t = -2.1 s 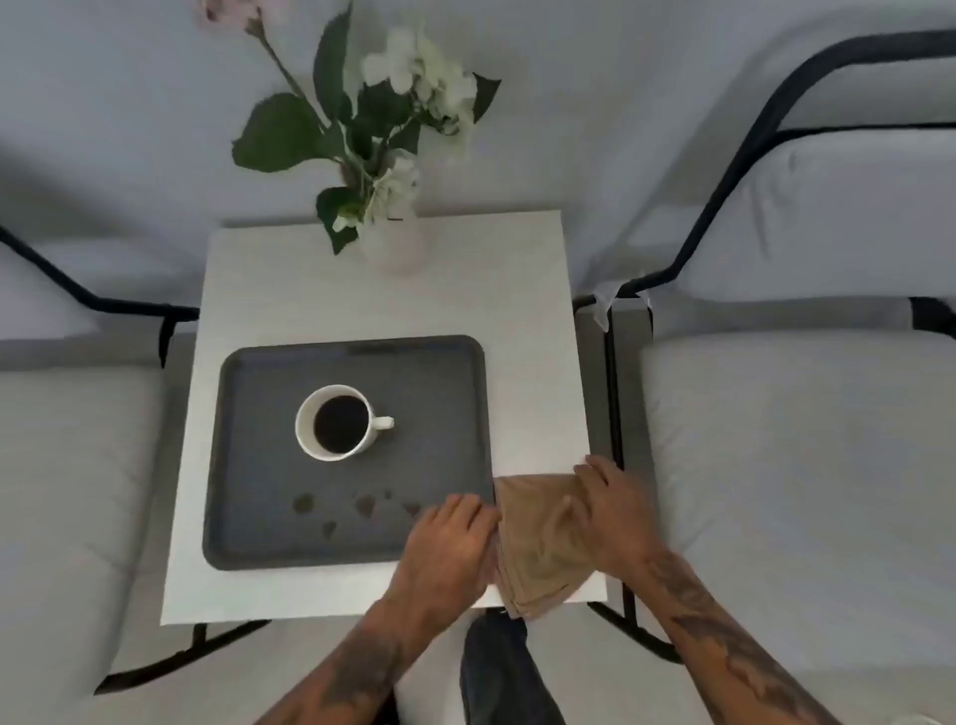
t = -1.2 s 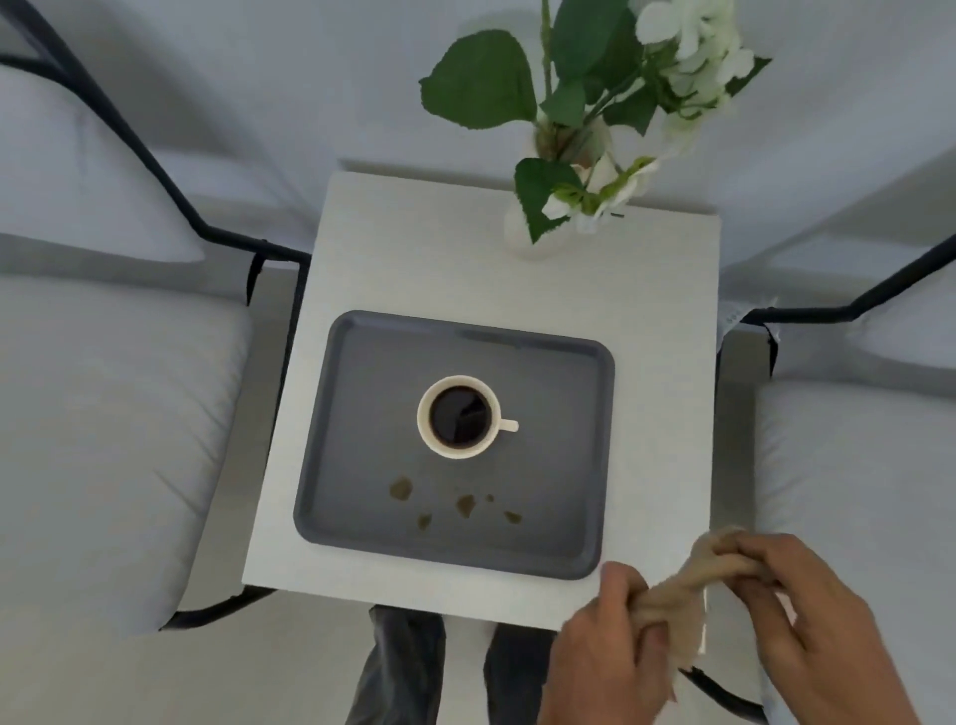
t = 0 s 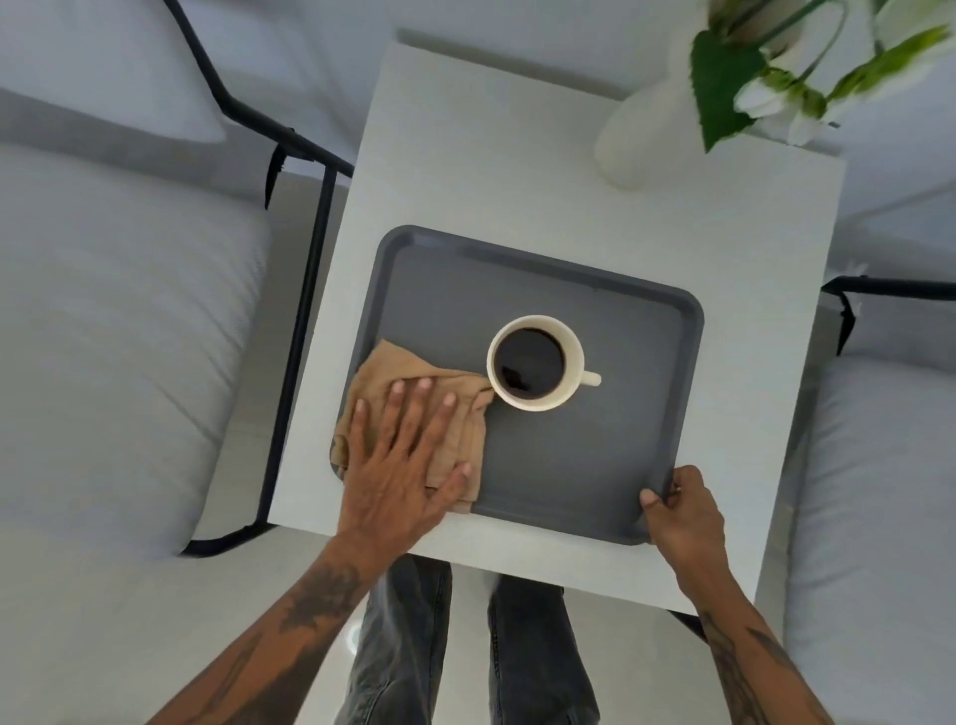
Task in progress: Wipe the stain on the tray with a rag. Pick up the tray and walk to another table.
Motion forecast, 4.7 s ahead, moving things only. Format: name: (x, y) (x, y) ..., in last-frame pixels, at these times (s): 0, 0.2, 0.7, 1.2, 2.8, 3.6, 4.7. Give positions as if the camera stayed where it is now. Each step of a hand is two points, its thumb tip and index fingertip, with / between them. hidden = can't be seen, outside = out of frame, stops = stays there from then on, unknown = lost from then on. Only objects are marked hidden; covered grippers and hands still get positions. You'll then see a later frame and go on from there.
tan rag: (414, 423) (413, 423) (543, 452) (550, 435) (756, 658) (736, 521) (736, 521)
dark gray tray: (518, 384) (518, 384) (518, 384) (518, 384) (518, 384) (534, 376) (489, 381)
white coffee cup: (535, 363) (535, 363) (535, 363) (535, 363) (535, 363) (543, 328) (498, 341)
left hand: (461, 463)/(442, 399) (466, 462)/(453, 405) (597, 486)/(593, 433) (561, 480)/(585, 428) (747, 649)/(766, 630) (366, 378)/(356, 363) (484, 394)/(489, 296)
right hand: (646, 492)/(660, 493) (644, 491)/(660, 490) (641, 488)/(658, 483) (643, 491)/(661, 482) (862, 703)/(825, 678) (668, 439)/(695, 434) (499, 382)/(535, 302)

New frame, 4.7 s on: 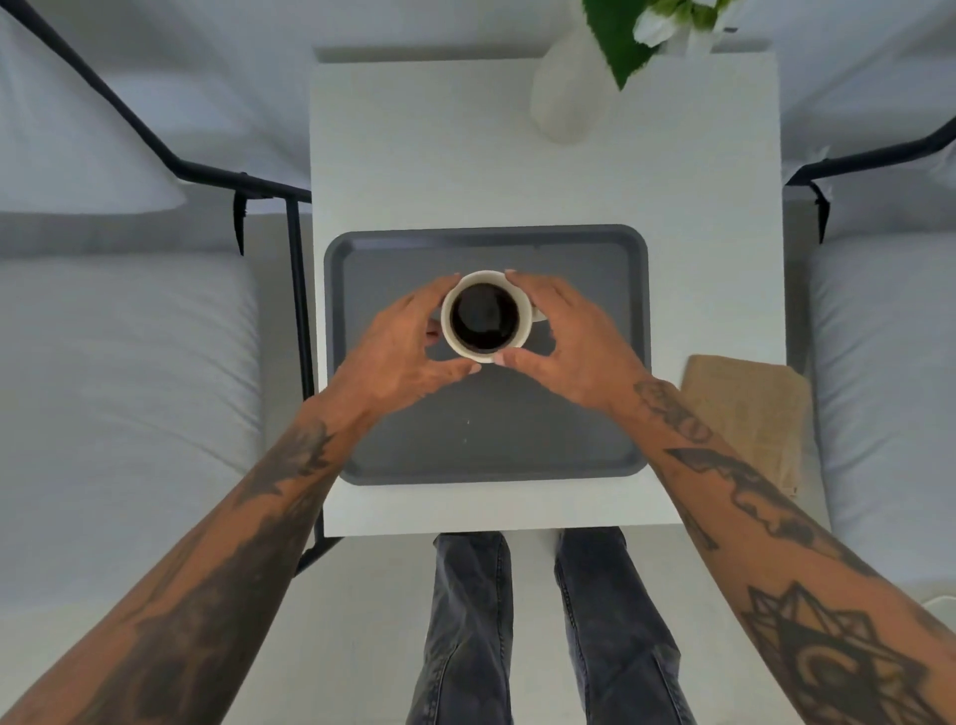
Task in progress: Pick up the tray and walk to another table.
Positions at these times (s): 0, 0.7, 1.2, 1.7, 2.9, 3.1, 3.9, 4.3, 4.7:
dark gray tray: (487, 356) (487, 354) (488, 357) (486, 408) hidden hidden hidden hidden hidden
white coffee cup: (485, 317) (496, 351) (496, 349) (490, 397) hidden hidden hidden hidden hidden
left hand: (485, 369)/(466, 278) (379, 405)/(346, 349) (398, 406)/(364, 332) (359, 477)/(307, 350) unknown
right hand: (496, 354)/(510, 271) (613, 369)/(629, 335) (597, 375)/(620, 330) (650, 430)/(671, 358) unknown

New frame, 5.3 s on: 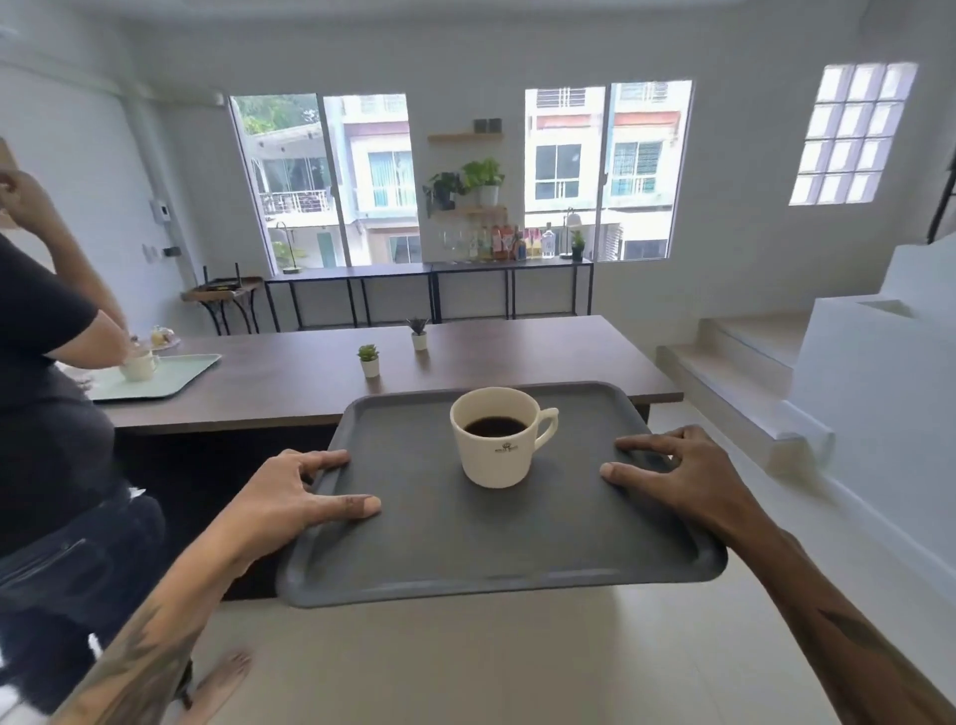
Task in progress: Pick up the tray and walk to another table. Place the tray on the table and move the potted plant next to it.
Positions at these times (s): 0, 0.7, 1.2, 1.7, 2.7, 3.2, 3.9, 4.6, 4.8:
dark gray tray: (497, 484) (449, 344) (460, 366) (461, 376) stops
white coffee cup: (494, 437) (449, 321) (457, 347) stops
left hand: (382, 502)/(357, 450) (398, 341)/(381, 331) (421, 360)/(405, 357) (420, 375)/(401, 369) (441, 362)/(431, 359) (440, 359)/(431, 358) (457, 355)/(445, 342) (429, 340)/(420, 333) (379, 344)/(354, 346)
right hand: (610, 467)/(616, 442) (498, 332)/(506, 326) (497, 357)/(505, 350) (497, 362)/(505, 359) (480, 354)/(488, 354) (479, 353)/(487, 354) (458, 345)/(467, 335) (460, 324)/(474, 316) (441, 315)/(449, 307)

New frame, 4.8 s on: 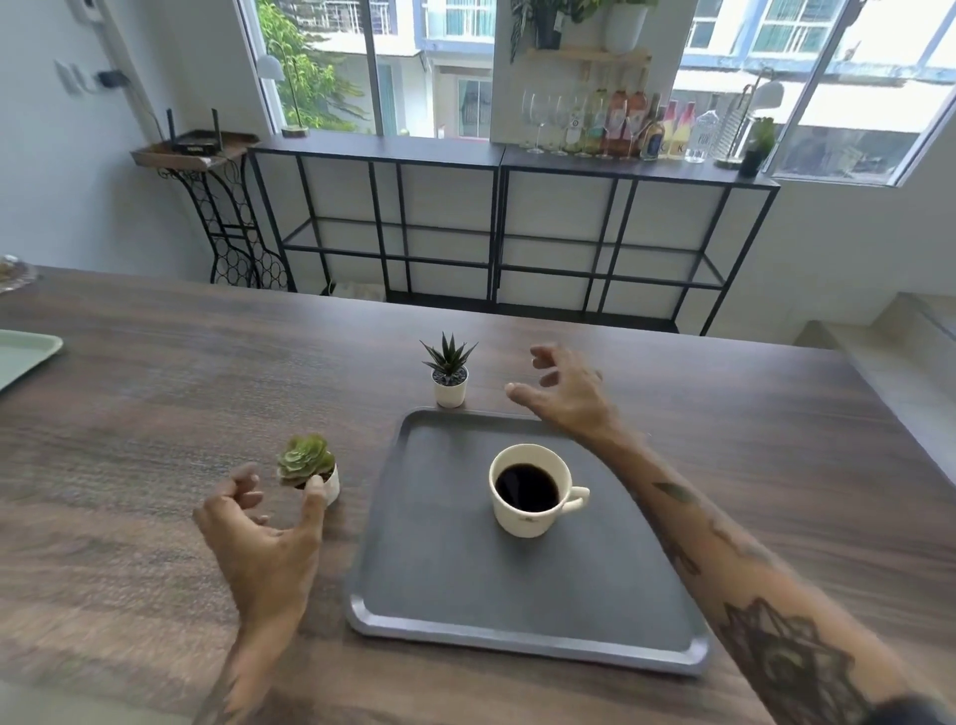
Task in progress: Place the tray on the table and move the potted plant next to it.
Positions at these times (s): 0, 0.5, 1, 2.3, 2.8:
round-leaved succulent in white pot: (309, 469) (299, 464) (623, 349) (802, 458) (802, 458)
spiky succulent in white pot: (450, 374) (447, 367) (743, 393) (927, 493) (927, 493)
left hand: (318, 482)/(257, 466) (336, 481)/(307, 465) (644, 385)/(628, 356) (462, 493)/(452, 477) (478, 512)/(465, 463)
right hand: (507, 388)/(532, 350) (430, 389)/(447, 364) (713, 413)/(727, 394) (604, 509)/(618, 472) (590, 516)/(613, 478)

